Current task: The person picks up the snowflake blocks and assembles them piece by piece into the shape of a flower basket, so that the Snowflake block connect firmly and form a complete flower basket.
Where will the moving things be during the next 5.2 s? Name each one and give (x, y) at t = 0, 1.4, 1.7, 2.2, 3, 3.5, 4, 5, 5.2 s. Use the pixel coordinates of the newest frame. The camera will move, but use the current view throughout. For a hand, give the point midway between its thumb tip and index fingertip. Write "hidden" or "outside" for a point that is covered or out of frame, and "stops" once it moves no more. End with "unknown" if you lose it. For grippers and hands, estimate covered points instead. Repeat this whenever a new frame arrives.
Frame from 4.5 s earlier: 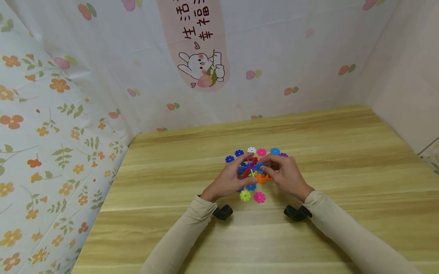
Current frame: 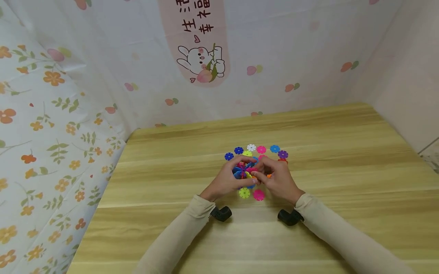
red snowflake block: (283, 161) (283, 163) (283, 161) (285, 162) (262, 164) (256, 165) (253, 165) (252, 159) (246, 157)
left hand: (258, 171) (246, 163) (247, 163) (246, 162) (248, 160) (249, 160) (250, 159) (250, 159) (245, 158)
right hand: (256, 174) (283, 167) (283, 164) (284, 168) (265, 162) (261, 161) (259, 160) (262, 158) (267, 173)

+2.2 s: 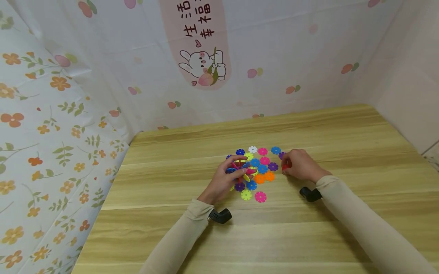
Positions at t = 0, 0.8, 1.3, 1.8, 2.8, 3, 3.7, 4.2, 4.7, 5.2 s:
red snowflake block: (287, 164) (263, 166) (257, 167) (254, 167) (253, 160) (247, 159) (242, 158) (242, 158) hidden hidden
orange snowflake block: (270, 177) (270, 177) (270, 177) (270, 177) (270, 177) (270, 177) (266, 175) (257, 159) stops
right hand: (285, 170) (266, 164) (262, 162) (260, 162) (263, 160) (268, 174) (268, 174) (260, 158) (258, 159) (259, 161)

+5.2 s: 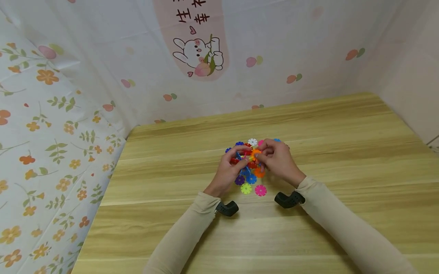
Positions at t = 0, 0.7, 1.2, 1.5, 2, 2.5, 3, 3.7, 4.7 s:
multicolored snowflake block assembly: (244, 158) (245, 161) (242, 161) (241, 161) (241, 160) (242, 161) (243, 161) (234, 159) (235, 158)
orange snowflake block: (255, 155) (254, 153) (246, 151) (246, 149) (245, 149) (246, 150) (246, 151) (234, 147) (232, 146)
purple snowflake block: hidden hidden (273, 159) (274, 159) (264, 156) (256, 156) (253, 159) (244, 152) (242, 148)
pink snowflake block: (261, 190) (261, 190) (261, 190) (261, 190) (261, 190) (261, 190) (261, 190) (260, 189) (255, 161)
left hand: (252, 153) (253, 157) (250, 158) (249, 157) (250, 156) (252, 158) (253, 159) (242, 156) (244, 154)
right hand: (259, 155) (263, 148) (278, 155) (276, 160) (267, 155) (259, 155) (256, 160) (259, 189) (258, 159)

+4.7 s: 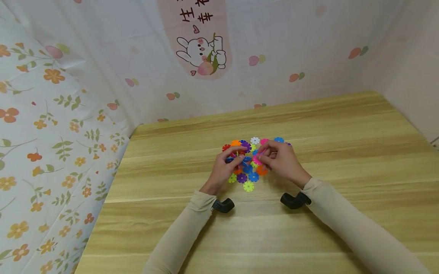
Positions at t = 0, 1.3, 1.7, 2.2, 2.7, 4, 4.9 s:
orange snowflake block: (235, 144) (244, 148) (235, 145) (236, 146) (238, 144) hidden hidden
purple snowflake block: (245, 146) (255, 153) hidden hidden hidden hidden hidden
pink snowflake block: (258, 159) (260, 163) (251, 158) (252, 158) (257, 156) (248, 152) (250, 151)
left hand: (247, 152) (255, 158) (247, 154) (249, 153) (250, 154) (248, 159) (251, 159)
right hand: (261, 157) (258, 153) (257, 156) (258, 157) (260, 154) (265, 162) (272, 164)

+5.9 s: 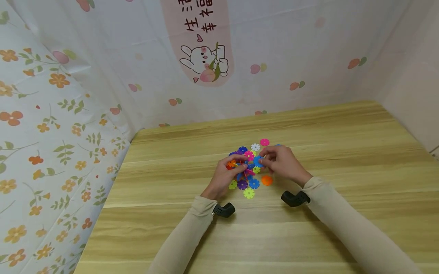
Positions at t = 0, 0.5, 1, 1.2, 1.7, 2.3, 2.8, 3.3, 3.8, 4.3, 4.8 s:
pink snowflake block: (248, 156) (248, 156) (250, 156) (246, 155) (237, 152) (237, 151) (238, 151) (238, 151) (243, 150) (245, 150) hidden
blue snowflake block: (258, 161) (257, 162) (256, 164) (253, 161) (244, 157) (245, 156) (246, 156) (246, 157) (251, 158) (254, 157) (253, 154)
orange snowflake block: (267, 180) (267, 180) (267, 180) (267, 180) (266, 179) (254, 168) (250, 166) (249, 167) (252, 168) (255, 167) (261, 161)
left hand: (250, 162) (250, 162) (252, 163) (248, 162) (240, 159) (239, 159) (240, 159) (241, 159) (246, 161) (248, 157) (248, 158)
right hand: (262, 161) (260, 162) (259, 164) (260, 162) (268, 182) (256, 166) (255, 163) (256, 161) (257, 159) (259, 157) (262, 150)

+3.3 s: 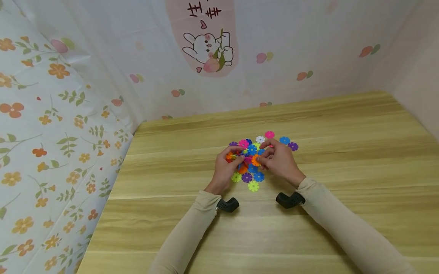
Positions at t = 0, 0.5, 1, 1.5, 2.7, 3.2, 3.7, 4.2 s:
multicolored snowflake block assembly: (242, 156) (246, 157) (250, 156) (253, 158) (246, 158) (246, 157) (246, 157) (249, 157)
blue snowflake block: (252, 150) (257, 150) (259, 150) (259, 147) (247, 145) stops
orange snowflake block: (256, 161) (259, 161) (261, 161) (266, 155) (257, 148) stops
purple snowflake block: (293, 146) (293, 146) (293, 146) hidden (292, 146) (289, 149) (265, 152) (262, 154)
right hand: (261, 154) (263, 152) (265, 149) (268, 142) (295, 147) (293, 149) (269, 148) (266, 151)

